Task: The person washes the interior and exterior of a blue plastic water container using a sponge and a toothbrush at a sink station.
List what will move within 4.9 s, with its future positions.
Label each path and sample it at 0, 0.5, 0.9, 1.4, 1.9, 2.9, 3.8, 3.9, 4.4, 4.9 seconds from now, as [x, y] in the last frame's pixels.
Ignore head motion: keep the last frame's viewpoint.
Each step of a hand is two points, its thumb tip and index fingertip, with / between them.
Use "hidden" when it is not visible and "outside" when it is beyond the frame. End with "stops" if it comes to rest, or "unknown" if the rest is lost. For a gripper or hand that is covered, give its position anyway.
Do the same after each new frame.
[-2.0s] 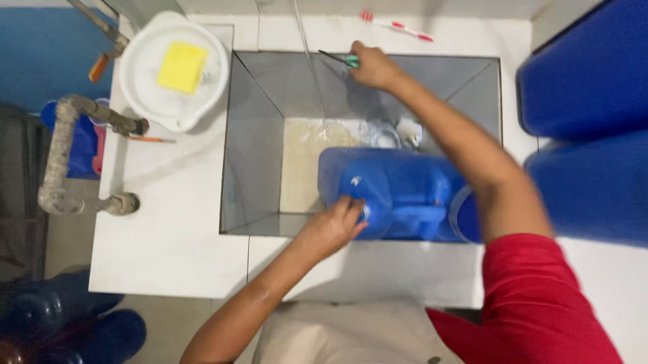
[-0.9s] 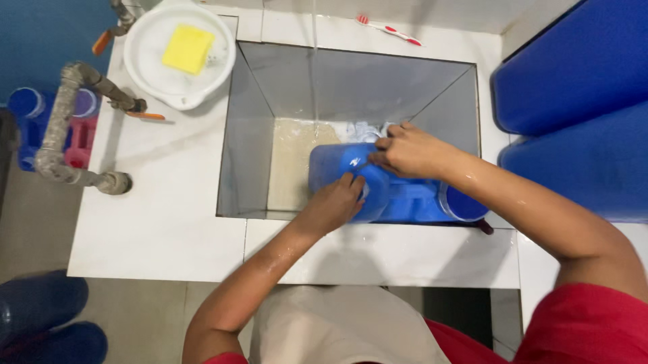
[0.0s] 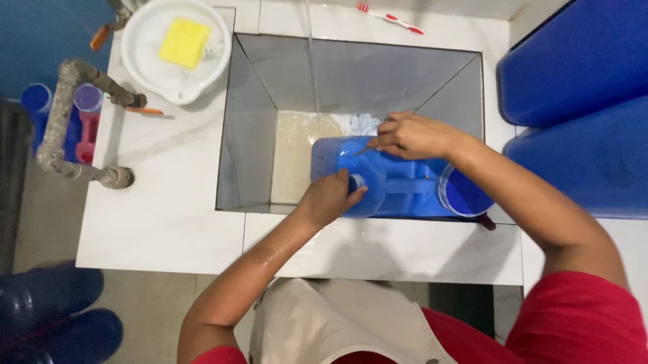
green-handled scissors: [369, 149] [369, 157] [361, 151] [392, 141] [380, 114] [306, 150] [303, 84] [307, 81] [316, 39] [490, 144]
small blue cap: [354, 184] [355, 193] [352, 188] [317, 37] [338, 77] [273, 101] [288, 109] [292, 112] [240, 144] [184, 161]
left hand: [363, 190]/[343, 184] [360, 201]/[348, 181] [359, 199]/[345, 184] [318, 25]/[316, 26] [335, 86]/[331, 72] [285, 108]/[283, 96] [300, 119]/[302, 110] [299, 119]/[304, 107] [248, 140]/[247, 133] [215, 135]/[210, 118]
right hand: [384, 149]/[369, 143] [377, 159]/[375, 152] [377, 158]/[368, 151] [386, 154]/[387, 142] [394, 120]/[366, 106] [319, 136]/[291, 151] [302, 105]/[307, 78] [306, 98]/[312, 72] [316, 52]/[320, 53] [486, 153]/[490, 140]

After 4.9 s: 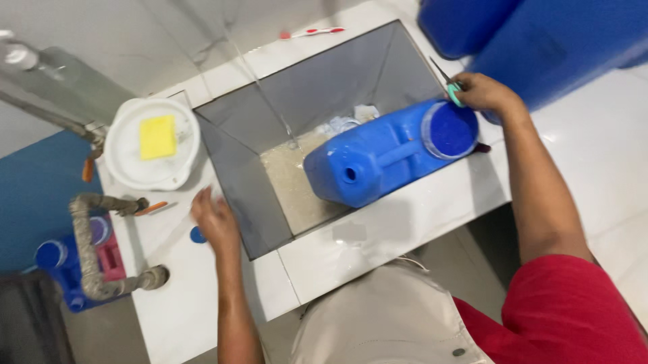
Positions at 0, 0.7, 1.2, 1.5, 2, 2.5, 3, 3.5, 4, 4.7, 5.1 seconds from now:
blue plastic water container: [385, 155] [332, 183] [331, 185] [333, 181] [323, 184] [324, 186] [322, 183] [330, 182] [320, 185] [328, 183] [328, 183]
green-handled scissors: [450, 85] [324, 174] [310, 167] [340, 174] [273, 158] [311, 163] [358, 157] [294, 156] [302, 165] [309, 184] [318, 162]
large dark blue lid: [452, 128] [329, 183] [332, 192] [330, 186] [328, 192] [331, 195] [331, 192] [336, 196] [322, 202] [262, 177] [291, 162]
white printed plastic seal strip: [426, 131] hidden hidden hidden hidden hidden hidden hidden hidden [236, 169] [282, 162]
left hand: [219, 198]/[209, 186] [313, 171]/[312, 159] [313, 181]/[305, 168] [314, 172]/[317, 164] [328, 203]/[298, 186] [326, 196]/[299, 178] [334, 184]/[317, 155] [318, 182]/[304, 180] [309, 192]/[302, 181] [262, 168]/[250, 156] [297, 162]/[284, 148]
right hand: [450, 94]/[447, 82] [326, 182]/[325, 151] [310, 177]/[304, 150] [334, 185]/[344, 162] [271, 153]/[260, 144] [306, 170]/[303, 146] [343, 160]/[348, 133] [298, 164]/[290, 144] [299, 173]/[299, 146] [312, 187]/[318, 187] [313, 173]/[312, 154]

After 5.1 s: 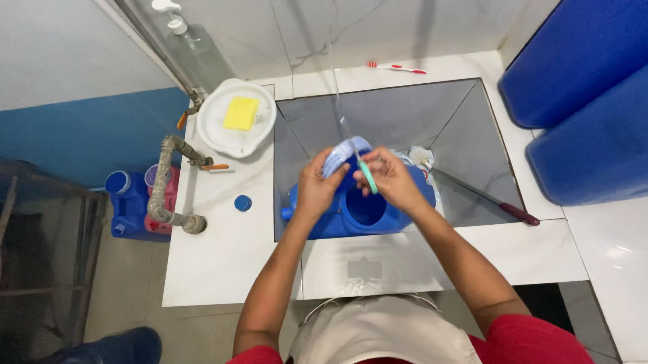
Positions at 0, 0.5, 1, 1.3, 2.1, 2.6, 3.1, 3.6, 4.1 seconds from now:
green-handled scissors: [363, 169] [350, 143] [412, 104] [407, 109] [343, 78] stops
large dark blue lid: [344, 159] [340, 155] [336, 139] [273, 135] [330, 133] [306, 156] [290, 145] [334, 159] [303, 152]
yellow sponge: [240, 113] [240, 113] [240, 113] [240, 113] [240, 113] [236, 112] [280, 110] [303, 133] [305, 156]
white printed plastic seal strip: [342, 150] [338, 140] [380, 132] [392, 136] hidden hidden hidden hidden hidden
left hand: [345, 166]/[338, 152] [346, 151]/[340, 137] [324, 156]/[314, 143] [273, 150]/[256, 131] [319, 120]/[323, 119] [295, 151]/[303, 142] [268, 149]/[283, 137] [293, 146]/[312, 143] [278, 143]/[306, 143]
right hand: [356, 177]/[360, 163] [355, 152]/[351, 132] [410, 109]/[422, 102] [407, 111]/[413, 101] [331, 102]/[326, 107] [241, 123]/[241, 108] [280, 133]/[272, 99] [309, 158]/[307, 134] [306, 161]/[306, 139]

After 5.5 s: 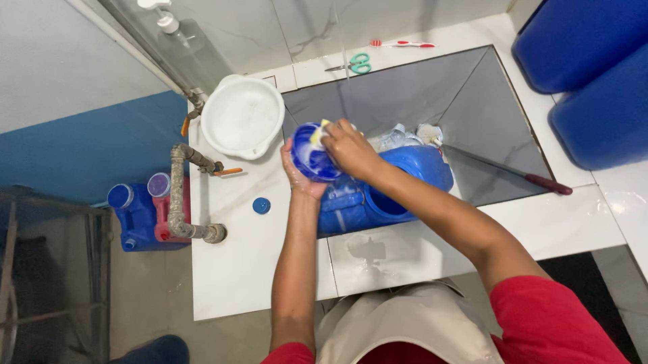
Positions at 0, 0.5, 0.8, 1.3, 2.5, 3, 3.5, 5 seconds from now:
blue plastic water container: [387, 190] [387, 190] [380, 196] [394, 166] [382, 149] [349, 171] [347, 181] [346, 183]
large dark blue lid: [317, 152] [255, 207] [248, 216] stops
yellow sponge: [322, 133] [260, 121] [255, 134] hidden [363, 156] [379, 143] [393, 178] [390, 156]
left hand: [290, 140]/[315, 131] [281, 206]/[254, 183] [339, 224]/[324, 197] [395, 162]/[377, 157] [359, 137]/[344, 146] [308, 167]/[305, 186] [302, 171]/[303, 189] [301, 174]/[299, 188]
right hand: [327, 158]/[322, 149] [271, 123]/[268, 117] [261, 139]/[255, 129] [400, 123]/[400, 116] [360, 171]/[358, 160] [380, 165]/[377, 146] [384, 179]/[386, 160] [377, 149]/[385, 145]

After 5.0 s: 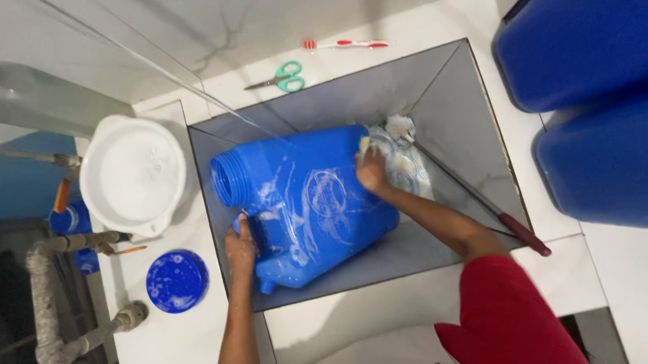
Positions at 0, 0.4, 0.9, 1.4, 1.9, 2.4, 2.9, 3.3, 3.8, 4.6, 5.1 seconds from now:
blue plastic water container: [306, 204] [298, 202] [299, 201] [310, 197] [301, 198] [300, 205] [298, 202] [299, 202] [295, 205] [299, 208] [325, 200]
yellow sponge: [366, 149] [362, 183] [366, 182] [307, 247] [339, 233] [364, 217] [350, 204] [305, 204] [303, 158] [298, 172] [321, 152]
left hand: [241, 216]/[245, 227] [239, 214]/[246, 228] [242, 212]/[247, 226] [246, 204]/[245, 219] [244, 206]/[247, 221] [243, 205]/[246, 221] [239, 207]/[244, 221] [239, 207]/[244, 221] [238, 211]/[241, 226] [238, 214]/[234, 225] [266, 231]/[257, 223]
right hand: [346, 147]/[357, 138] [346, 186]/[357, 170] [358, 197]/[359, 185] [296, 254]/[276, 245] [342, 256]/[328, 253] [362, 215]/[366, 199] [345, 213]/[344, 201] [304, 213]/[306, 190] [308, 175]/[311, 160] [300, 193]/[302, 178] [352, 145]/[353, 133]

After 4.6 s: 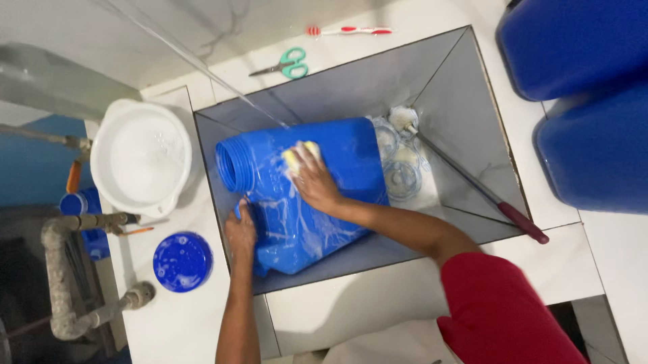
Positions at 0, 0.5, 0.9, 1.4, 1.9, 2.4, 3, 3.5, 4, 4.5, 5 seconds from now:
blue plastic water container: [302, 192] [327, 183] [327, 186] [324, 191] [328, 195] [308, 192] [296, 196] [300, 197] [306, 203] [313, 193] [317, 193]
yellow sponge: [300, 156] [321, 136] [303, 152] [304, 160] [328, 153] [273, 137] [336, 132] [354, 129] [268, 150] [288, 156] [322, 151]
left hand: [242, 199]/[239, 210] [270, 214]/[261, 207] [274, 224]/[265, 221] [271, 225]/[260, 221] [291, 213]/[279, 211] [251, 194]/[234, 181] [247, 202]/[228, 189] [249, 203]/[230, 190] [253, 203]/[232, 190] [285, 189]/[265, 168] [296, 185]/[280, 159]
right hand: [302, 177]/[303, 162] [352, 127]/[352, 115] [333, 148]/[328, 138] [320, 173]/[317, 156] [342, 155]/[334, 148] [272, 154]/[270, 136] [328, 153]/[331, 147] [344, 132]/[347, 126] [266, 179]/[258, 160] [291, 163]/[287, 148] [311, 155]/[314, 150]

